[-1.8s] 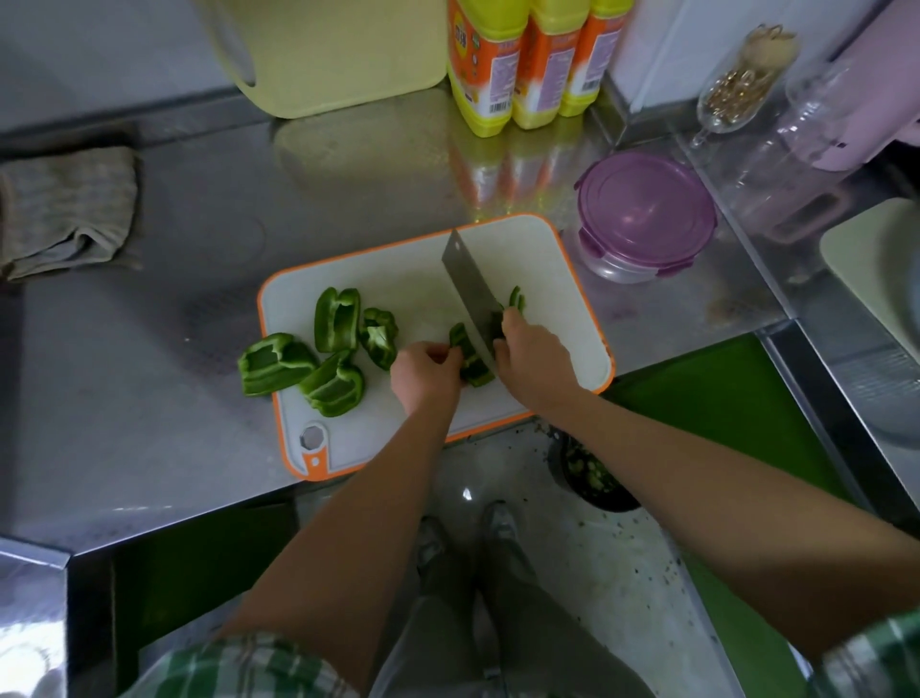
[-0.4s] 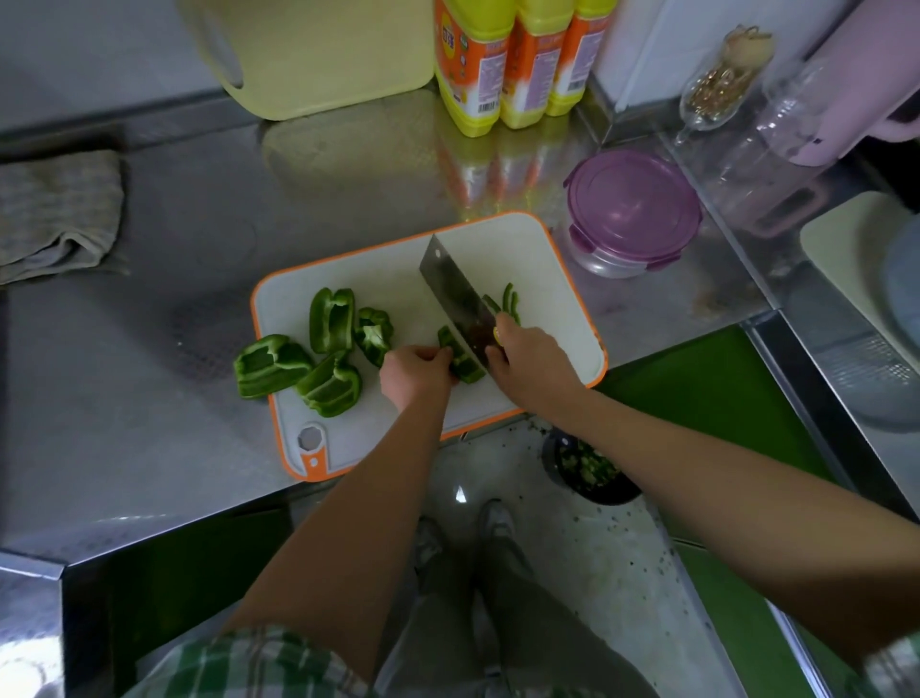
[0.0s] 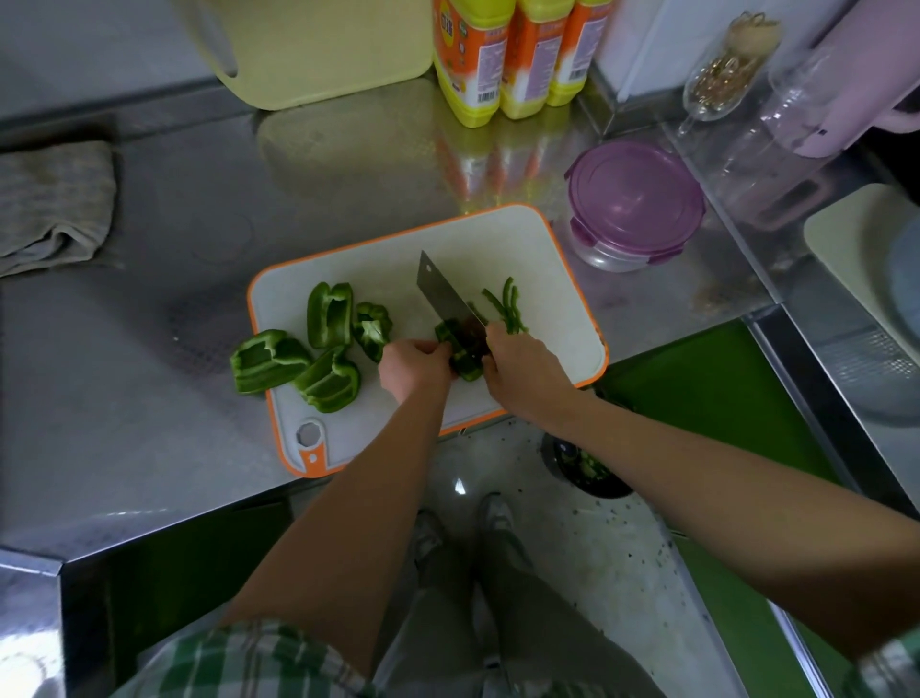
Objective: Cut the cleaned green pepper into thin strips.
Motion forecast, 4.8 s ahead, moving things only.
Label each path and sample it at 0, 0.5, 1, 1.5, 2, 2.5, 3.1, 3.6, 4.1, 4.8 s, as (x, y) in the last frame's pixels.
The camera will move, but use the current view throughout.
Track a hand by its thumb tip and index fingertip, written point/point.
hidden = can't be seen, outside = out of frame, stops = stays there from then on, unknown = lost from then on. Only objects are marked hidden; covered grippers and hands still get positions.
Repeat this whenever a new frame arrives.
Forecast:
cleaver with black handle: (456, 311) (448, 301) (459, 301) (449, 310) (467, 291) (468, 304) (468, 294) (463, 305) (457, 305) (476, 284)
left hand: (444, 340)/(439, 346) (444, 341)/(443, 345) (444, 336)/(439, 341) (449, 335)/(448, 346) (451, 334)/(457, 352) (453, 330)/(456, 339) (460, 328)/(451, 336) (460, 340)/(440, 331) (462, 339)/(444, 329) (451, 332)/(431, 332)
right hand: (485, 349)/(490, 341) (477, 340)/(481, 327) (488, 341)/(496, 338) (484, 349)/(482, 334) (486, 327)/(496, 316) (498, 343)/(504, 336) (493, 332)/(501, 324) (492, 342)/(499, 334) (489, 342)/(490, 335) (495, 319)/(505, 309)

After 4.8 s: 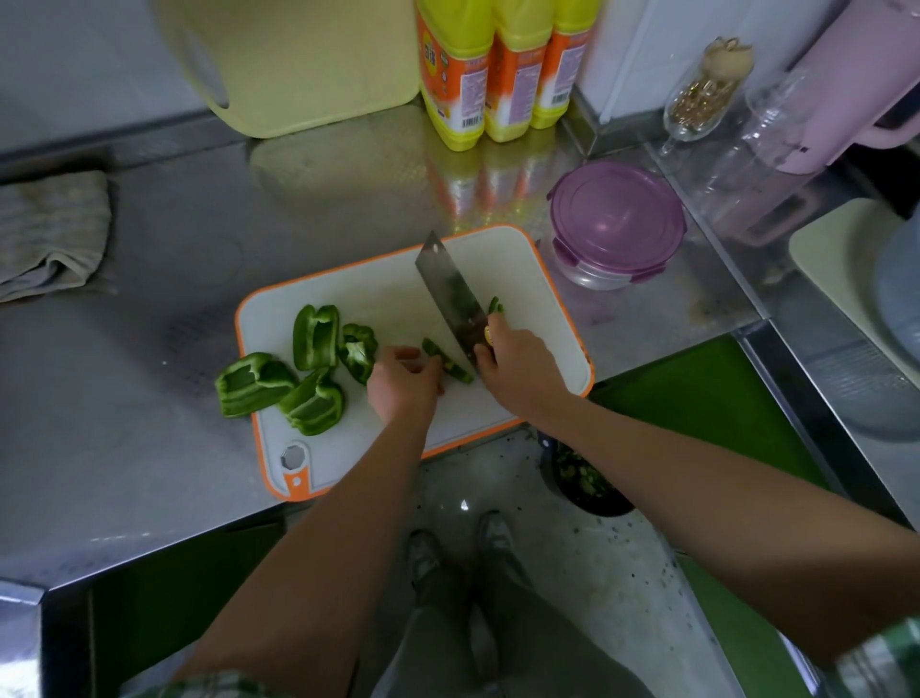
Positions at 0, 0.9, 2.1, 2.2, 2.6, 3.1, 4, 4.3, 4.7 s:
cleaver with black handle: (459, 305) (442, 324) (442, 317) (457, 319) (456, 316) (483, 302) (491, 316) (475, 300) (429, 333)
pile of thin green pepper strips: (494, 309) (494, 309) (494, 309) (494, 309) (494, 309) (506, 311) (521, 314) stops
left hand: (435, 353)/(417, 352) (441, 360)/(431, 356) (447, 364)/(424, 351) (447, 363)/(425, 351) (442, 357)/(425, 354) (433, 356)/(447, 349) (424, 368)/(422, 355) (431, 348)/(437, 351) (435, 337)/(455, 351)
right hand: (477, 340)/(488, 329) (471, 365)/(476, 360) (470, 352)/(476, 348) (482, 356)/(490, 353) (480, 355)/(491, 353) (501, 343)/(512, 334) (511, 349)/(522, 344) (493, 343)/(504, 336) (468, 360)/(474, 344)

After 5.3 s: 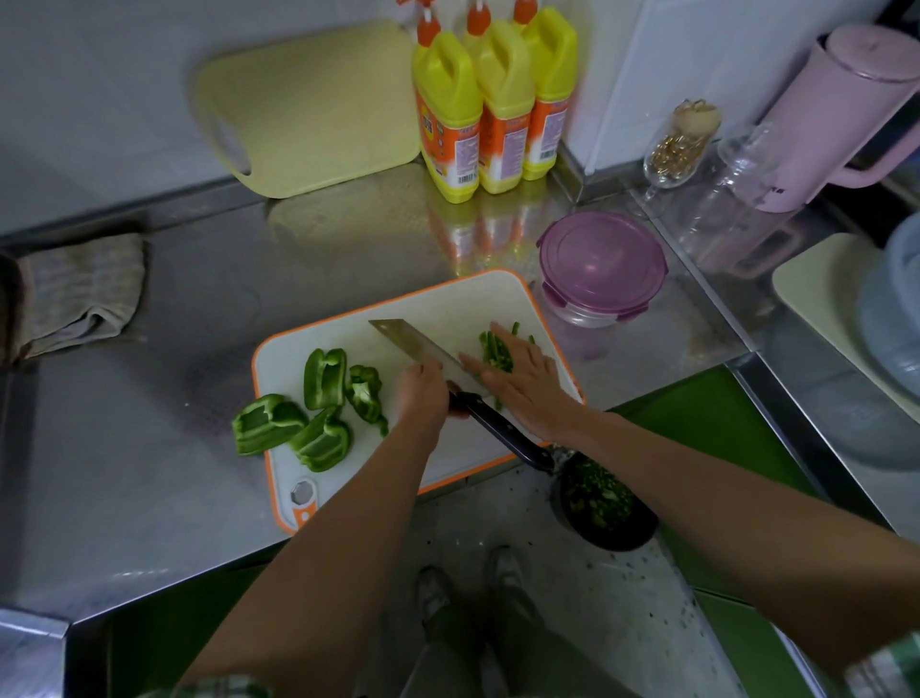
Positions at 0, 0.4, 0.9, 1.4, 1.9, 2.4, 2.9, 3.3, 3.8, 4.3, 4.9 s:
cleaver with black handle: (446, 374) (430, 371) (426, 350) (425, 366) (407, 360) (419, 340) (361, 382) (417, 350) (425, 367) (418, 375) (403, 357)
long hollow green pepper section: (325, 379) (325, 379) (325, 379) (325, 379) (329, 373) (325, 353) (313, 372) (372, 371) (415, 384) (408, 391) (371, 381)
green pepper end with white pith: (364, 391) (364, 391) (371, 393) (378, 395) (377, 385) (377, 385) (352, 409) (346, 402) (339, 393) stops
left hand: (432, 366)/(446, 372) (416, 365)/(435, 376) (359, 363)/(373, 374) (377, 391)/(368, 376) (321, 386)/(311, 351) (308, 347)/(301, 350) (307, 379)/(300, 352) (368, 374)/(358, 379) (409, 374)/(413, 394) (396, 385)/(404, 403) (368, 378)/(364, 390)
right hand: (482, 372)/(459, 352) (483, 371)/(477, 358) (441, 386)/(450, 386) (448, 400)/(455, 408) (430, 389)/(428, 395) (440, 374)/(448, 379) (388, 414)/(388, 402) (436, 388)/(441, 396) (458, 403)/(459, 398) (448, 408)/(452, 405) (428, 389)/(437, 385)

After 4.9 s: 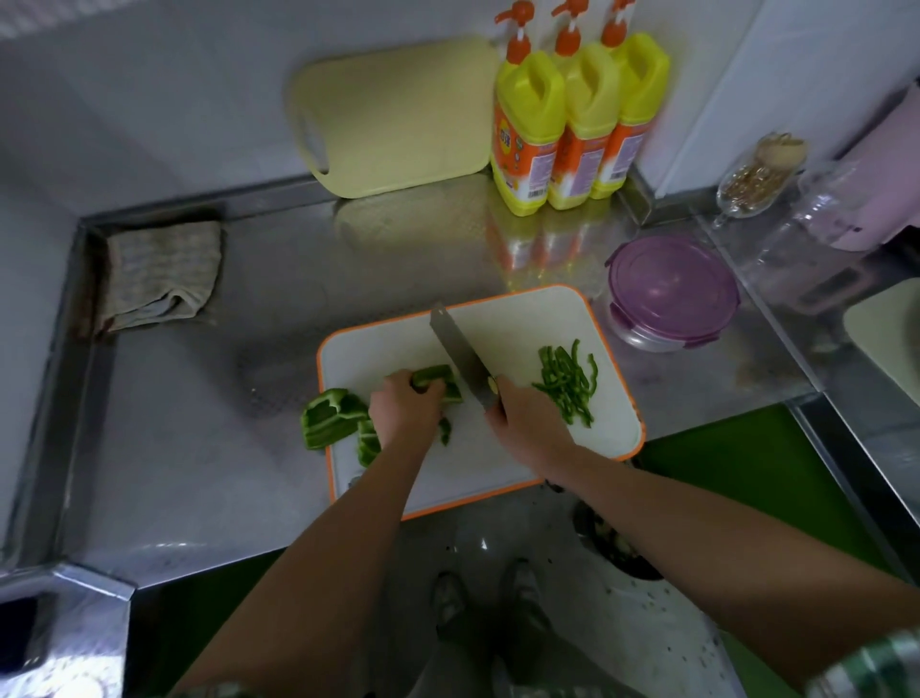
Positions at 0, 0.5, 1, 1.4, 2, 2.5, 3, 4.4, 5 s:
cleaver with black handle: (469, 364) (482, 366) (444, 385) (526, 361) (518, 376) (517, 375) (503, 359) (519, 358) (502, 365)
long hollow green pepper section: (434, 384) (414, 382) (402, 387) (482, 392) (501, 402) stops
left hand: (434, 382)/(427, 393) (417, 379)/(403, 383) (399, 384)/(389, 380) (480, 388)/(470, 379) (485, 394)/(480, 384) (486, 396)/(477, 387) (486, 404)/(480, 394) stops
right hand: (492, 398)/(499, 395) (498, 410)/(504, 406) (470, 426)/(475, 427) (544, 396)/(554, 410) (540, 403)/(551, 410) (540, 402)/(540, 404) (529, 396)/(531, 398) (543, 394)/(549, 404) (530, 402)/(533, 408)

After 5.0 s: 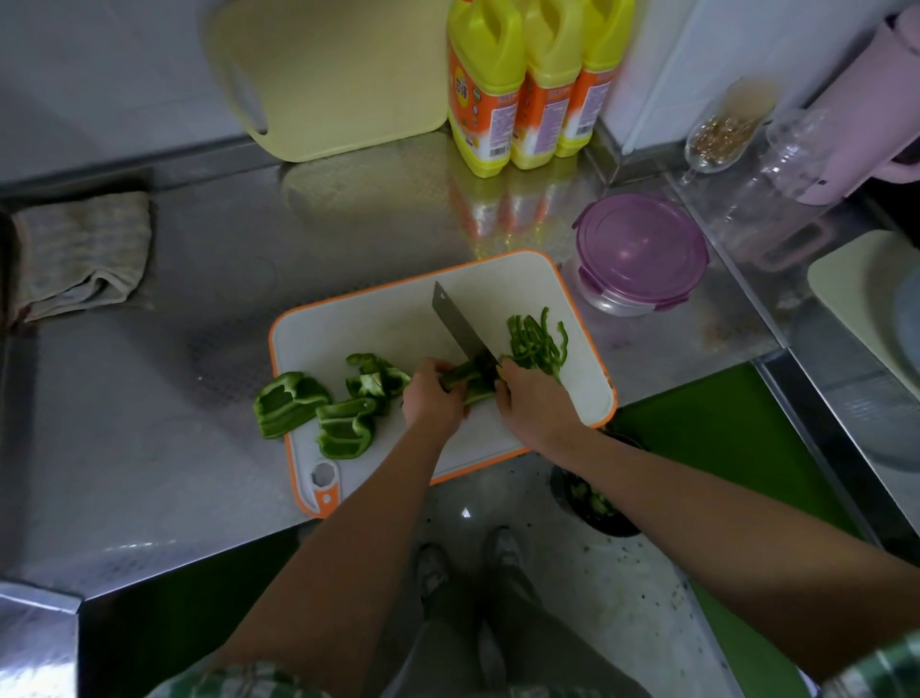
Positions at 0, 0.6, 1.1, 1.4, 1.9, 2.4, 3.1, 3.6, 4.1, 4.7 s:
cleaver with black handle: (469, 338) (477, 344) (470, 329) (471, 338) (467, 346) (476, 330) (475, 354) (464, 332) (477, 346) (489, 327)
right hand: (499, 375)/(502, 381) (504, 380)/(509, 390) (494, 366)/(498, 367) (500, 375)/(506, 384) (495, 384)/(501, 392) (499, 361)/(505, 370) (505, 389)/(509, 398) (488, 368)/(493, 377) (503, 381)/(512, 393) (518, 365)/(529, 377)

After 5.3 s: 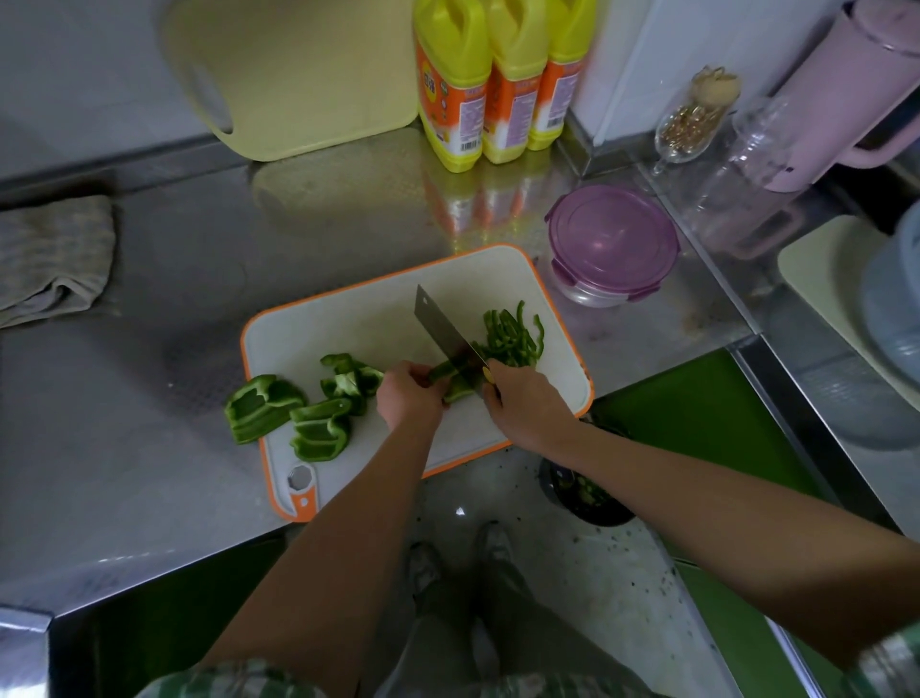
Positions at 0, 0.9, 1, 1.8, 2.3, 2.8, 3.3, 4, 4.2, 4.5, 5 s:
cleaver with black handle: (453, 343) (456, 340) (455, 340) (453, 324) (451, 347) (432, 333) (465, 326) (462, 328) (458, 334) stops
right hand: (485, 379)/(494, 389) (486, 375)/(495, 389) (483, 377)/(493, 388) (474, 358)/(480, 367) (480, 382)/(488, 394) (461, 367)/(464, 370) (493, 362)/(502, 370) (491, 363)/(503, 374) (488, 369)/(500, 382) stops

